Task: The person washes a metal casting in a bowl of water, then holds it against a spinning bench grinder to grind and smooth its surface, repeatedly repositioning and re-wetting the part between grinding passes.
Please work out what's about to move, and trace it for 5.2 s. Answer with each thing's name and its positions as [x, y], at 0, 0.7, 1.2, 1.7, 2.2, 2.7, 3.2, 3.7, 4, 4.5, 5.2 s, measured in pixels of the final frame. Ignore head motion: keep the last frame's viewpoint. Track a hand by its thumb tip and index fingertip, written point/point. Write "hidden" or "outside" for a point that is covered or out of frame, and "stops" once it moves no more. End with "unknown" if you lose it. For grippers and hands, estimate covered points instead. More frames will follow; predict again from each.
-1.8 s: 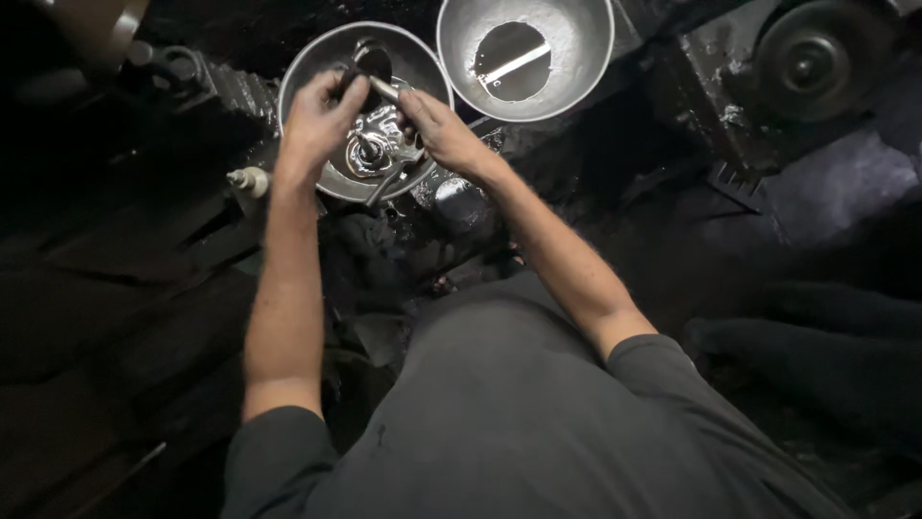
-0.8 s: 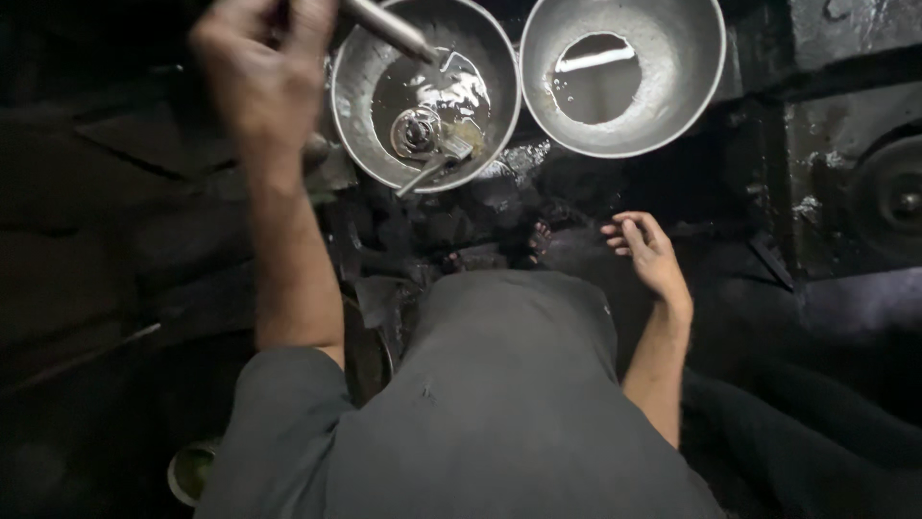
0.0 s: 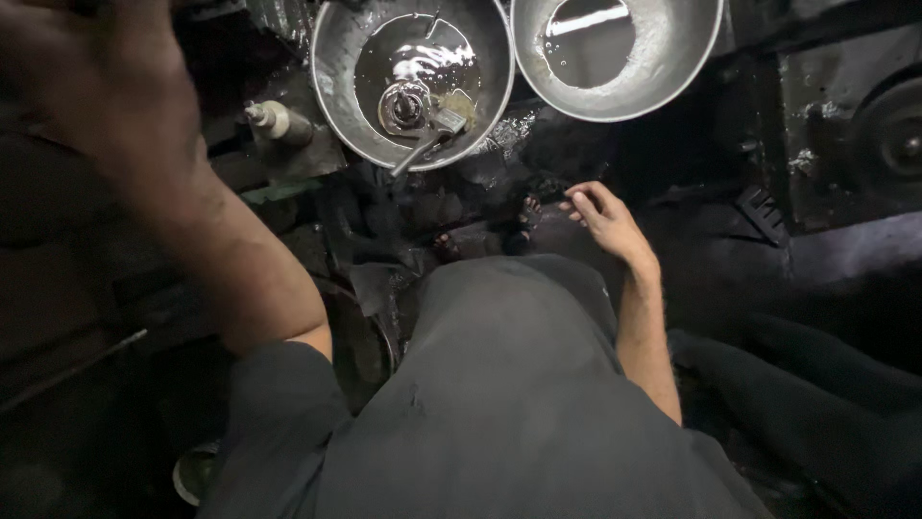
metal disc casting with shaft: hidden hidden [338, 78] [367, 130] [658, 262] [776, 282] [798, 275] [880, 267] outside [876, 239] [864, 234]
left hand: outside [204, 23]/outside [322, 68]/[332, 70] [327, 138]/[358, 117] [651, 236]/[653, 231] [792, 294]/[788, 273] [794, 263]/[788, 250] [851, 263]/[848, 256] [902, 246]/[878, 240] [864, 249]/[858, 241] [867, 231]/[860, 216]
right hand: [573, 193]/[565, 193] [537, 242]/[533, 238] [503, 264]/[501, 263] [486, 279]/[487, 274] [698, 265]/[659, 258] [767, 276]/[738, 273] [778, 286]/[785, 259] [851, 281]/[872, 257] [907, 269]/[914, 246] [868, 253]/[859, 233] [882, 243]/[854, 221]

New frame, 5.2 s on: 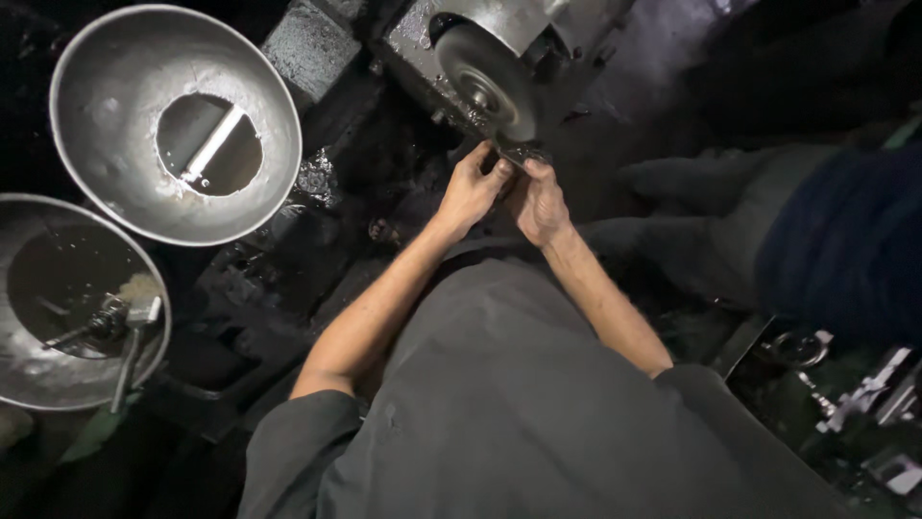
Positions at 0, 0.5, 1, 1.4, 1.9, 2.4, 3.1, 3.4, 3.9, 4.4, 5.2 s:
metal disc casting with shaft: [519, 154] [490, 151] [504, 152] [498, 147] [495, 144] [473, 169] [533, 152] [549, 191] [513, 151] [571, 193] [527, 150]
left hand: [516, 153]/[513, 136] [483, 170]/[481, 146] [499, 167]/[492, 146] [498, 157]/[491, 134] [490, 164]/[479, 133] [464, 201]/[452, 151] [518, 156]/[526, 143] [519, 204]/[533, 172] [490, 154]/[504, 140] [531, 185]/[558, 168] [487, 125]/[529, 150]
right hand: [528, 157]/[506, 149] [496, 170]/[470, 157] [515, 165]/[487, 155] [511, 163]/[485, 154] [503, 160]/[484, 161] [477, 211]/[457, 191] [531, 163]/[516, 154] [543, 236]/[528, 202] [512, 160]/[489, 152] [554, 242]/[549, 197] [525, 159]/[508, 145]

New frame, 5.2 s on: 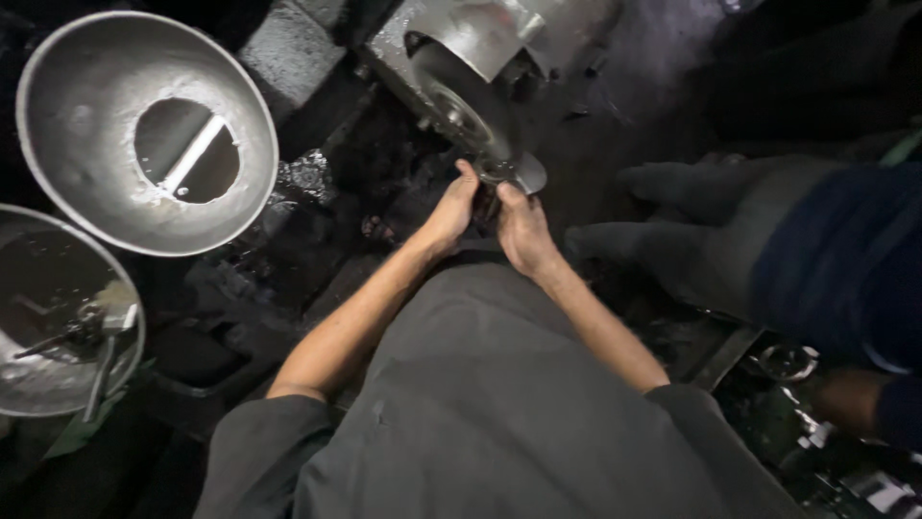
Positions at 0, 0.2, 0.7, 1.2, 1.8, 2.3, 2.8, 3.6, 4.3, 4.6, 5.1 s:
metal disc casting with shaft: [509, 174] [505, 172] [484, 163] [509, 176] [525, 206] [505, 181] [537, 189] [491, 179] [502, 184] [519, 186] [502, 198]
left hand: [468, 150]/[511, 173] [462, 146]/[508, 162] [447, 129]/[495, 145] [472, 155]/[511, 175] [497, 207]/[512, 196] [474, 168]/[498, 171] [504, 170]/[531, 186] [452, 166]/[478, 164] [469, 175]/[488, 175] [484, 170]/[499, 170] [462, 195]/[485, 188]
right hand: [505, 185]/[489, 169] [504, 177]/[489, 163] [472, 162]/[461, 156] [492, 187]/[487, 172] [500, 229]/[501, 199] [479, 203]/[482, 197] [513, 200]/[510, 183] [470, 201]/[462, 182] [476, 202]/[466, 179] [495, 201]/[487, 178] [489, 211]/[485, 196]

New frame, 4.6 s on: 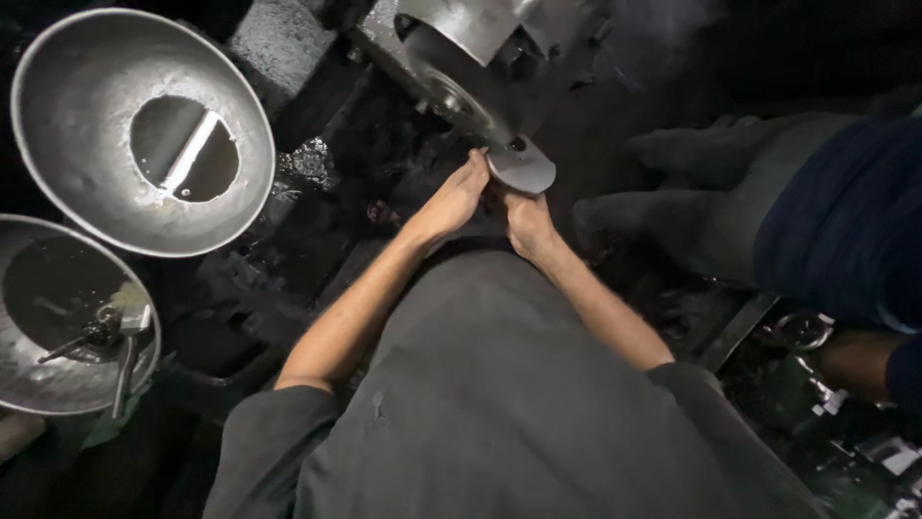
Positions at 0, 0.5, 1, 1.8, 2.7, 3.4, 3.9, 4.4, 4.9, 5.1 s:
metal disc casting with shaft: [520, 166] [503, 179] [475, 141] [519, 162] [504, 162] [487, 151] [518, 205] [480, 168] [502, 158] [476, 173]
left hand: [482, 152]/[499, 150] [461, 178]/[485, 169] [450, 141]/[472, 132] [504, 155]/[519, 160] [491, 185]/[494, 164] [477, 147]/[479, 140] [484, 232]/[492, 187] [458, 190]/[463, 181] [482, 172]/[470, 168] [468, 190]/[459, 162]
right hand: [496, 182]/[487, 159] [490, 192]/[485, 177] [457, 156]/[445, 147] [503, 174]/[494, 156] [508, 176]/[487, 171] [479, 154]/[452, 149] [496, 195]/[482, 191] [498, 169]/[485, 192] [513, 157]/[513, 187] [491, 175]/[481, 196]

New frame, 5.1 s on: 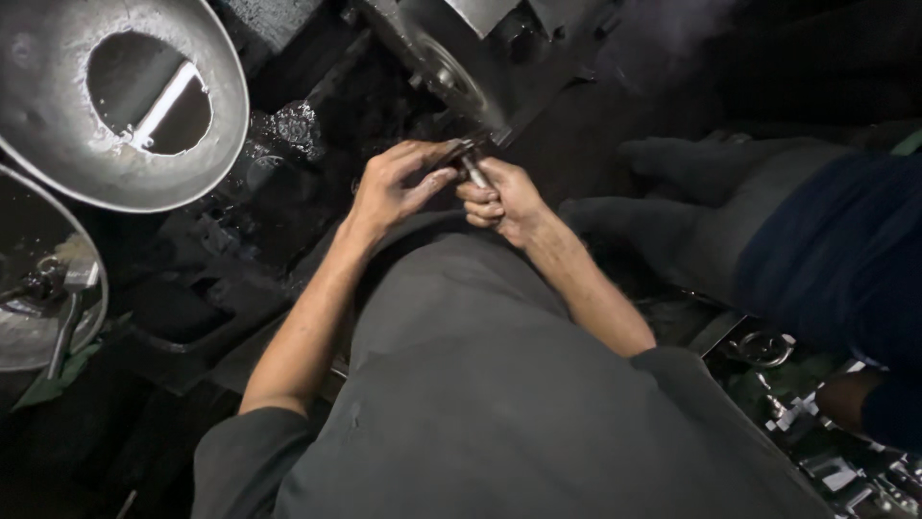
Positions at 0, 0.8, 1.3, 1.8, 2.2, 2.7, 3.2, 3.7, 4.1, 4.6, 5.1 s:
metal disc casting with shaft: [462, 156] [465, 140] [492, 159] [459, 146] [460, 145] [465, 144] [464, 149] [473, 148] [479, 152] [465, 152] [493, 146]
left hand: [452, 173]/[446, 142] [461, 147]/[455, 126] [476, 176]/[474, 147] [451, 164]/[445, 144] [457, 155]/[451, 139] [471, 143]/[440, 149] [455, 171]/[453, 156] [468, 152]/[454, 157] [483, 143]/[453, 149] [459, 162]/[461, 147] [488, 165]/[488, 144]
right hand: [479, 160]/[466, 180] [483, 142]/[477, 170] [507, 158]/[495, 188] [473, 161]/[471, 174] [478, 149]/[475, 175] [479, 145]/[485, 181] [485, 155]/[475, 181] [488, 148]/[486, 177] [493, 150]/[489, 180] [486, 152]/[478, 182] [510, 155]/[496, 181]

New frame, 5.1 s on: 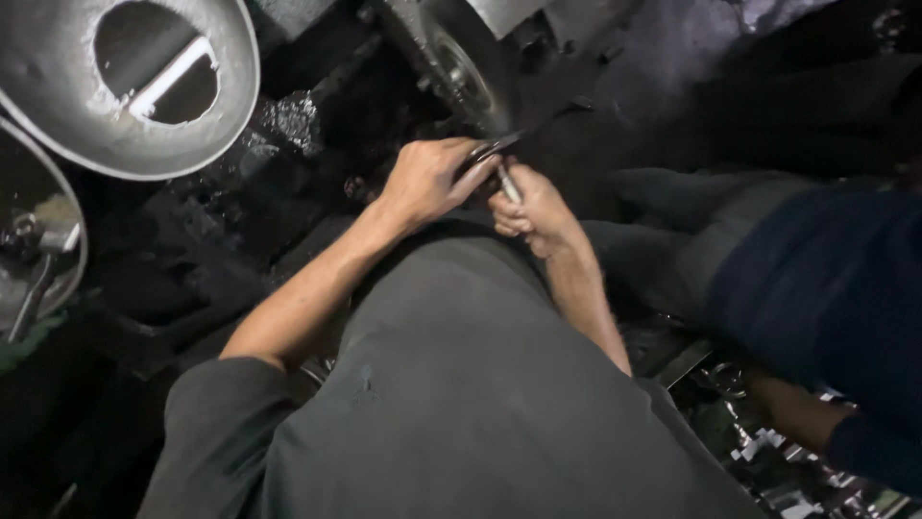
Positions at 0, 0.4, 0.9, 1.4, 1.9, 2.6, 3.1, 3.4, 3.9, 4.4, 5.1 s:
metal disc casting with shaft: [497, 150] [466, 158] [478, 148] [510, 165] [470, 151] [495, 151] [462, 142] [456, 142] [497, 175] [514, 157] [521, 129]
left hand: [492, 166]/[493, 146] [456, 179]/[458, 160] [472, 159]/[470, 146] [490, 179]/[492, 157] [459, 167]/[456, 154] [485, 164]/[472, 152] [455, 158]/[452, 144] [458, 151]/[445, 147] [485, 178]/[493, 163] [477, 152]/[506, 161] [483, 128]/[507, 133]
right hand: [512, 162]/[497, 186] [485, 170]/[475, 188] [495, 153]/[484, 176] [523, 165]/[504, 191] [488, 153]/[478, 182] [514, 157]/[497, 180] [487, 145]/[472, 176] [482, 145]/[470, 173] [519, 195]/[533, 195] [511, 159]/[519, 146] [513, 138]/[515, 128]

